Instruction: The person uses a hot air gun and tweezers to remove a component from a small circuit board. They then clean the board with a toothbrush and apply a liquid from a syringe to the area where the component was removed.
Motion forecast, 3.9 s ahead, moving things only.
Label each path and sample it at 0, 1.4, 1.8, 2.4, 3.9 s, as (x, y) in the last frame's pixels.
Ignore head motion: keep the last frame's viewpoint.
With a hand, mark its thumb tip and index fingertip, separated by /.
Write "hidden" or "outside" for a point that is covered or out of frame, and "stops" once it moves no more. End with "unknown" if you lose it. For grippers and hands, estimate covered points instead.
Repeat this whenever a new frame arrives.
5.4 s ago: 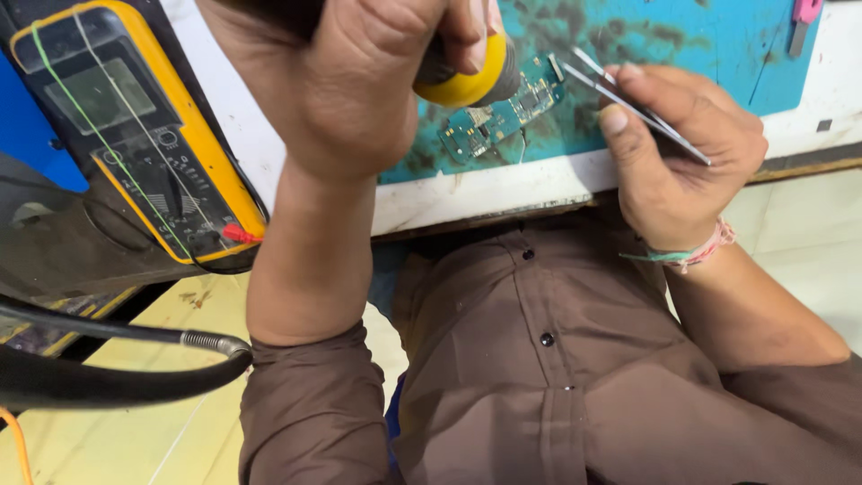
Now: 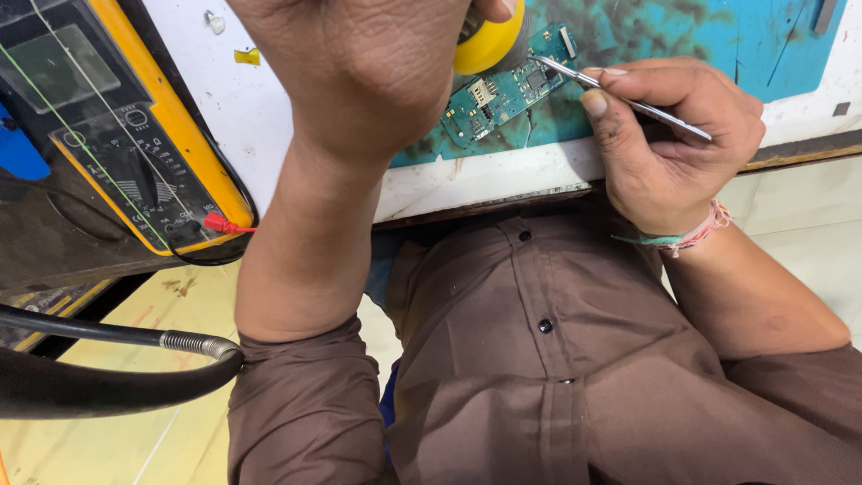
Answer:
metal tweezers: (626, 101) (629, 100) (628, 100) (636, 95) (642, 117)
right hand: (597, 90)/(613, 89) (601, 91)/(617, 89) (599, 91)/(617, 90) (605, 88)/(631, 84) (617, 112)/(646, 90)

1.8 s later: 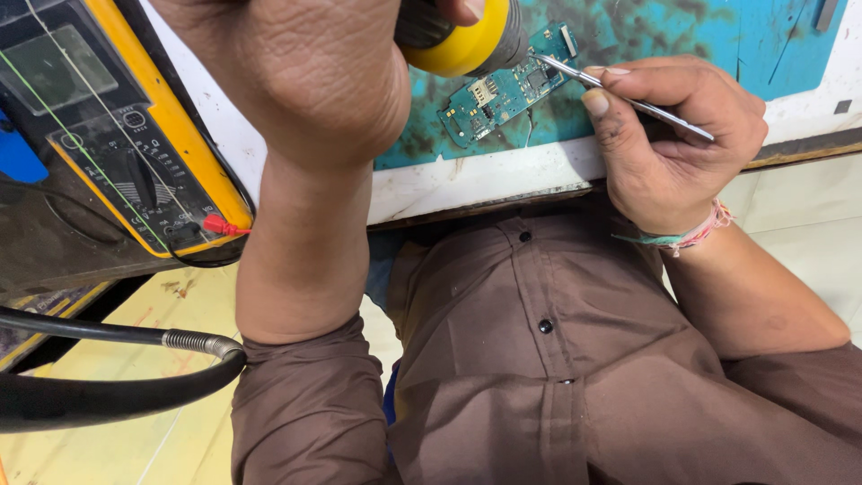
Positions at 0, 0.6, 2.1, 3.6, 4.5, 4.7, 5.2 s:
metal tweezers: (626, 100) (635, 94) (640, 116) (618, 92) (610, 88) stops
small green circuit board: (509, 90) (509, 90) (509, 90) (505, 74) (499, 74) stops
right hand: (598, 91)/(616, 89) (604, 87)/(629, 84) (616, 111)/(644, 89) (593, 83)/(613, 73) stops

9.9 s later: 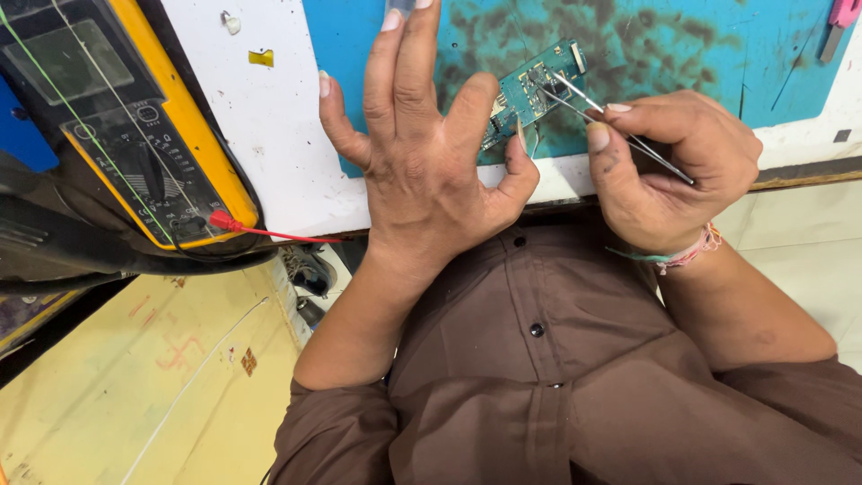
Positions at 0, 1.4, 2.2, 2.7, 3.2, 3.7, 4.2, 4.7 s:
metal tweezers: (622, 131) (624, 124) (616, 127) (654, 104) (660, 70) (649, 72) outside outside
small green circuit board: (521, 96) (522, 95) (522, 97) (521, 97) (524, 98) (521, 100) (532, 152) (566, 243)
left hand: (520, 132)/(487, 96) (519, 132)/(486, 97) (521, 133)/(489, 95) (512, 141)/(489, 95) (505, 141)/(503, 106) (503, 143)/(502, 106) (509, 169)/(495, 127) (472, 221)/(431, 182)
right hand: (604, 115)/(623, 118) (607, 113)/(624, 109) (595, 115)/(614, 115) (649, 92)/(653, 98) (643, 48)/(649, 67) (636, 48)/(642, 61) (690, 74)/(781, 21) outside

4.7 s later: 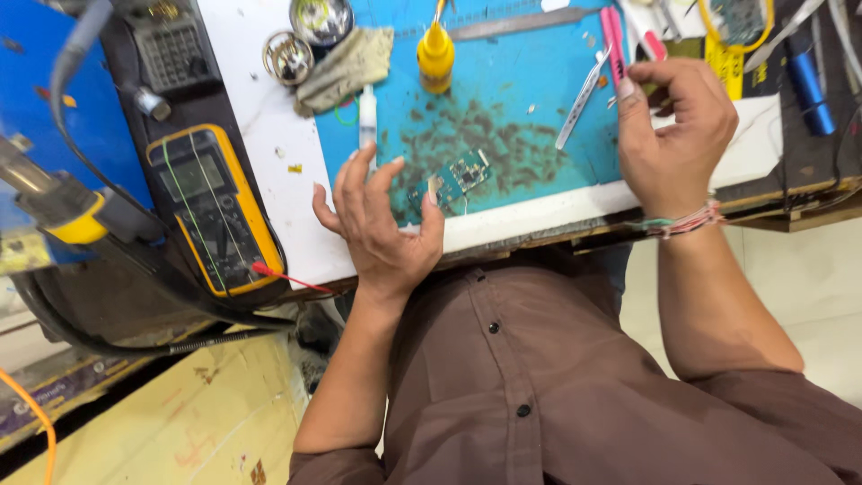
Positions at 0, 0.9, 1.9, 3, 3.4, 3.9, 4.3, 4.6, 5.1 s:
small green circuit board: (450, 183) (450, 183) (450, 183) (442, 135) (437, 128) (434, 122) (434, 117) stops
white and pink toothbrush: (649, 40) (564, 154) (550, 151) (491, 155) (482, 145) (481, 144) (475, 132) (490, 144) (541, 122)
yellow squeeze bottle: (435, 57) (462, 42) (441, 37) (480, 12) (480, 12) (480, 12) (480, 12) (480, 12) hidden
left hand: (430, 197)/(398, 161) (464, 59)/(456, 8) (407, 24)/(418, 9) (452, 165)/(431, 136) (452, 160)/(436, 135) (450, 157)/(435, 137) (452, 153)/(437, 131) (452, 153)/(437, 133) (446, 155)/(425, 120)
right hand: (618, 84)/(632, 67) (577, 166)/(552, 150) (564, 169)/(540, 150) (516, 200)/(490, 157) (511, 189)/(482, 145) (511, 186)/(479, 142) (515, 187)/(488, 144) (515, 182)/(489, 146) (550, 139)/(550, 115)

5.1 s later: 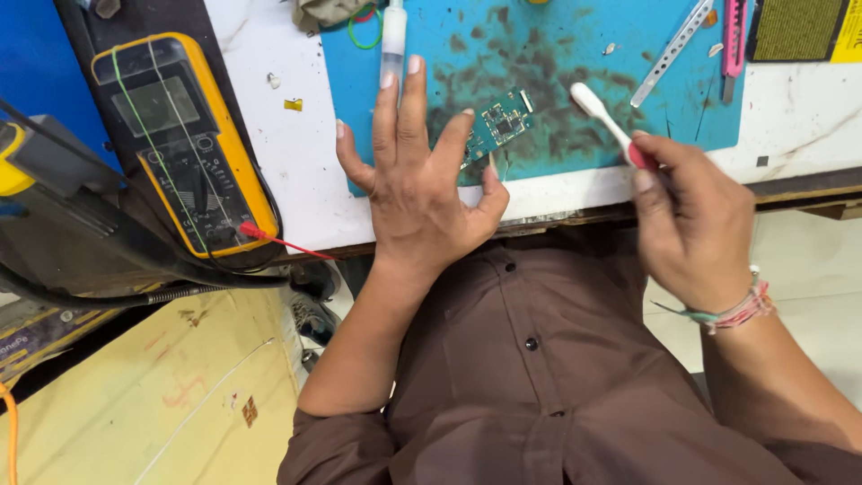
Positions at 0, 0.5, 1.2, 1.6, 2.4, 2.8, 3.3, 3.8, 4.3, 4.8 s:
white and pink toothbrush: (633, 148) (631, 148) (595, 144) (600, 144) (608, 137) (581, 137) (591, 144) (607, 140) (639, 118) (606, 149)
left hand: (491, 169)/(466, 121) (475, 170)/(499, 130) (505, 168)/(479, 127) (505, 165)/(480, 126) (505, 163)/(477, 125) (501, 162)/(477, 125) (504, 161)/(477, 121) (509, 160)/(482, 117) (529, 166)/(457, 112) (533, 179)/(486, 111)
right hand: (635, 164)/(640, 133) (624, 149)/(632, 135) (581, 135)/(598, 131) (582, 137)/(606, 136) (590, 133)/(608, 134) (556, 137)/(579, 135) (561, 142)/(584, 141) (568, 139)/(594, 137) (622, 122)/(635, 120) (579, 149)/(605, 137)

